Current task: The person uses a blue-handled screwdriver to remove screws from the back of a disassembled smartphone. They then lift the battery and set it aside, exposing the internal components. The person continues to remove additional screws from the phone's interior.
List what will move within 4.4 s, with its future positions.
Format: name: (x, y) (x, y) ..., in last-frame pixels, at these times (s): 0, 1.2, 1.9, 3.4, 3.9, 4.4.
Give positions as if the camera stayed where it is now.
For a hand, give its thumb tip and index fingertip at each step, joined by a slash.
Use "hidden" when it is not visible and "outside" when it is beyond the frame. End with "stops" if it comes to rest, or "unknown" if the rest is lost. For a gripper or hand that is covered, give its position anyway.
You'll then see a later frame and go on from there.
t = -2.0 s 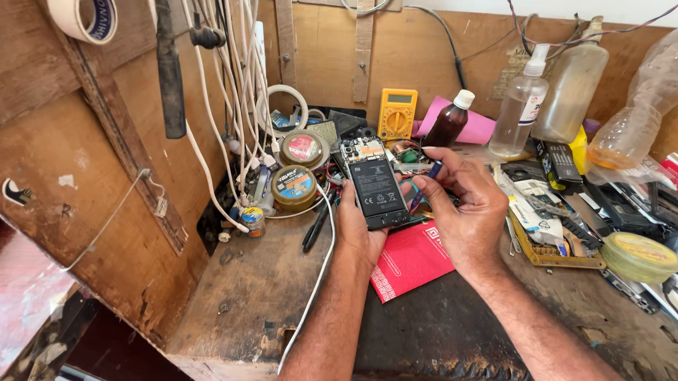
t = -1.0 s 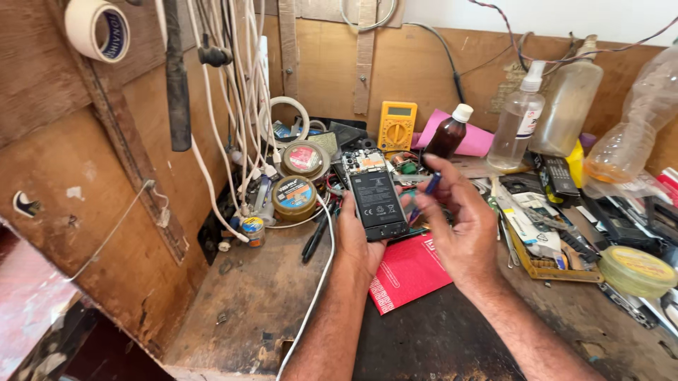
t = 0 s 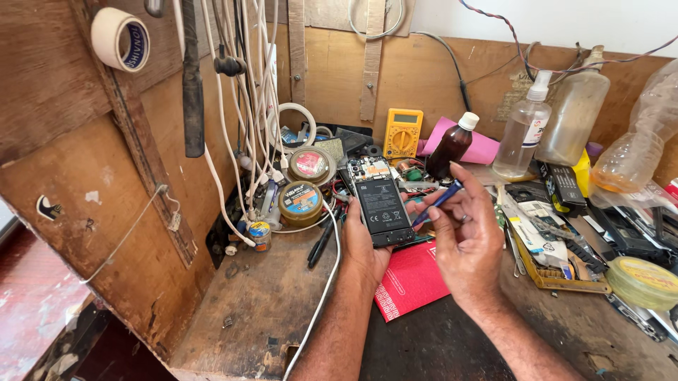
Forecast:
blue-handled screwdriver: (436, 204) (419, 211) (419, 212) (421, 213) (416, 216) (419, 211)
right hand: (433, 210)/(453, 167) (403, 219)/(422, 180) (409, 219)/(427, 175) (409, 226)/(431, 180) (403, 228)/(423, 185) (414, 221)/(430, 178)

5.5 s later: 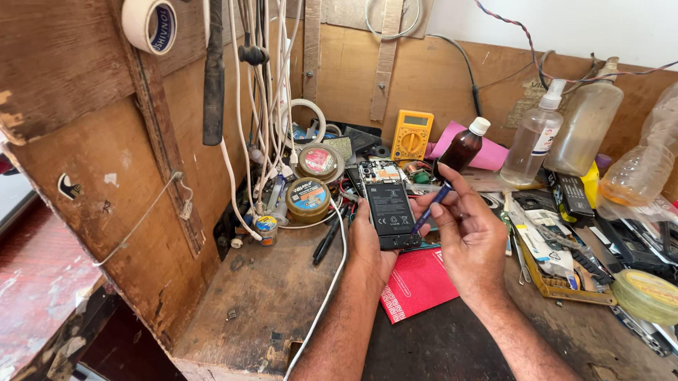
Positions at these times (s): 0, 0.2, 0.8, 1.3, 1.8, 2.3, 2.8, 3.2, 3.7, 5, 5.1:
right hand: (433, 207)/(439, 171) (425, 203)/(430, 178) (419, 211)/(432, 175) (430, 204)/(436, 170) (420, 214)/(438, 170) (432, 217)/(463, 173) (430, 220)/(459, 177) (422, 217)/(449, 180) (426, 207)/(444, 172) (418, 213)/(439, 174) (427, 208)/(444, 170)

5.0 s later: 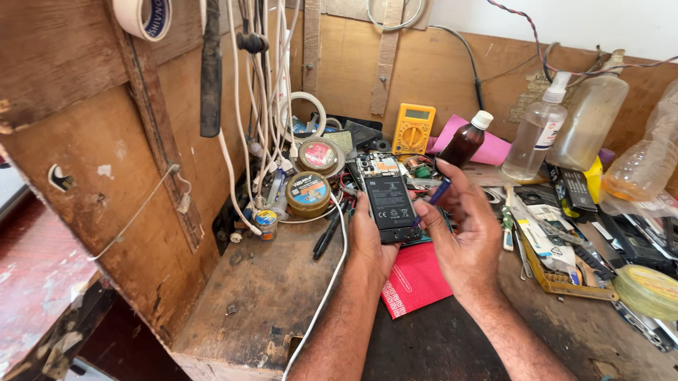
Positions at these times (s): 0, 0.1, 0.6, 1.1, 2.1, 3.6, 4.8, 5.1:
opened smartphone with black battery: (388, 197) (388, 198) (388, 196) (389, 197) (390, 197) (388, 192) (376, 186) (372, 179)
blue-handled screwdriver: (433, 202) (435, 203) (449, 201) (437, 208) (447, 206) (476, 210) (462, 223) (463, 223)
left hand: (358, 191)/(397, 182) (358, 194)/(397, 186) (358, 193)/(400, 185) (360, 190)/(400, 184) (359, 193)/(403, 186) (356, 187)/(398, 176) (378, 181)/(377, 164) (389, 186)/(383, 165)
right hand: (420, 208)/(442, 168) (429, 203)/(446, 164) (441, 209)/(478, 166) (423, 219)/(456, 173) (435, 211)/(475, 171) (473, 206)/(512, 178) (466, 213)/(484, 192) (467, 214)/(481, 193)

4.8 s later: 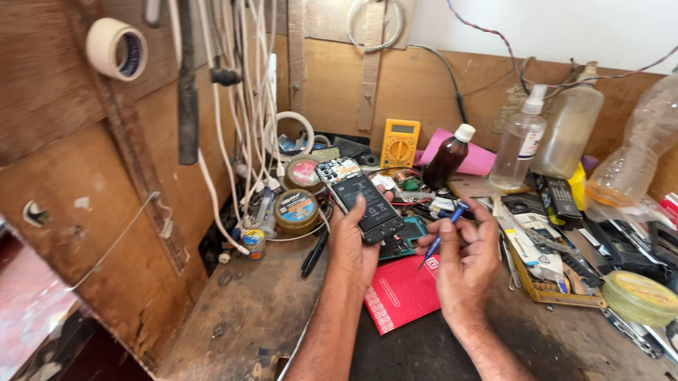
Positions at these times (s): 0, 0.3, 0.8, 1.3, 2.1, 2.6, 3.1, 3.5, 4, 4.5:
opened smartphone with black battery: (359, 200) (355, 193) (362, 204) (376, 214) (381, 244) (385, 260) (362, 259) (348, 257) stops
blue-handled screwdriver: (443, 233) (444, 233) (426, 233) (442, 226) (439, 213) (437, 213) (457, 218) (419, 210) (419, 240) (411, 243)
left hand: (360, 196)/(360, 179) (372, 200)/(365, 179) (356, 196)/(368, 187) (331, 194)/(349, 191) (346, 196)/(373, 231) (420, 254)/(381, 229) (389, 257)/(343, 216) (375, 256)/(332, 206) (372, 253)/(332, 211) (374, 256)/(338, 214)
right hand: (445, 223)/(462, 201) (447, 224)/(459, 203) (413, 231)/(407, 249) (424, 227)/(424, 235) (427, 218)/(430, 225) (433, 205)/(417, 217) (480, 197)/(452, 206) (434, 221)/(431, 217) (403, 236)/(408, 227) (399, 244)/(402, 237)

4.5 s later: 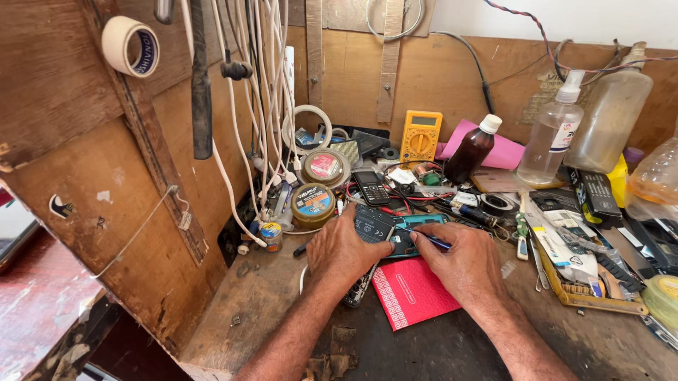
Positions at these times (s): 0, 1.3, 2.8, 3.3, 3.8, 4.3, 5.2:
opened smartphone with black battery: (362, 256) (359, 254) (383, 221) (382, 225) (377, 231) (380, 222) (380, 253)
blue-handled screwdriver: (429, 238) (421, 248) (458, 211) (468, 221) (450, 231) (494, 218) (462, 223)
left hand: (390, 251)/(354, 208) (389, 250)/(358, 218) (384, 217)/(393, 211) (393, 231)/(399, 226) (393, 230)/(398, 224) (382, 220)/(405, 202) (392, 238)/(384, 220)
right hand: (416, 239)/(420, 232) (407, 240)/(410, 236) (461, 215)/(459, 214) (454, 220)/(452, 192) (448, 238)/(430, 207) (480, 217)/(471, 194) (434, 224)/(434, 224)

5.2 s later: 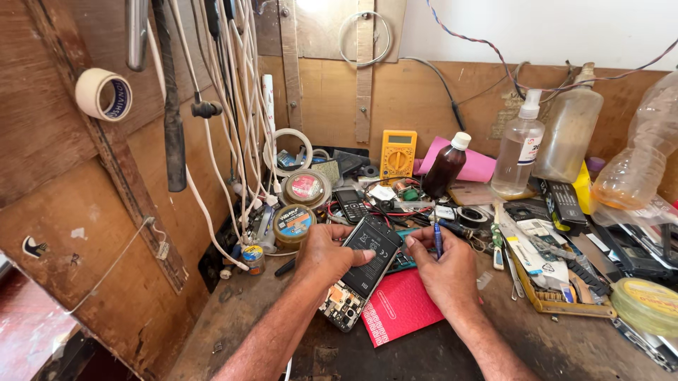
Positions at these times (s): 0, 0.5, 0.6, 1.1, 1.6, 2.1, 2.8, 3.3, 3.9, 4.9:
opened smartphone with black battery: (360, 272) (360, 275) (358, 276) (359, 278) (364, 275) (354, 279) (349, 281) (339, 277) (343, 286) (343, 290)
blue-handled screwdriver: (438, 238) (420, 244) (415, 243) (400, 249) (404, 248) (432, 240) (427, 231) (415, 230) (431, 212) (394, 215)
left hand: (371, 256)/(363, 239) (371, 260)/(357, 241) (370, 260)/(356, 242) (370, 261)/(355, 246) (374, 257)/(354, 236) (363, 258)/(349, 246) (355, 253)/(349, 248) (346, 244)/(349, 231) (346, 253)/(346, 234) (349, 257)/(351, 239)
right hand: (411, 240)/(411, 240) (404, 247)/(410, 245) (403, 246)/(408, 244) (403, 257)/(409, 246) (406, 254)/(413, 245) (427, 239)/(435, 238) (429, 239)/(415, 220) (421, 234)/(418, 213) (413, 213)/(403, 211) (387, 216)/(405, 183)

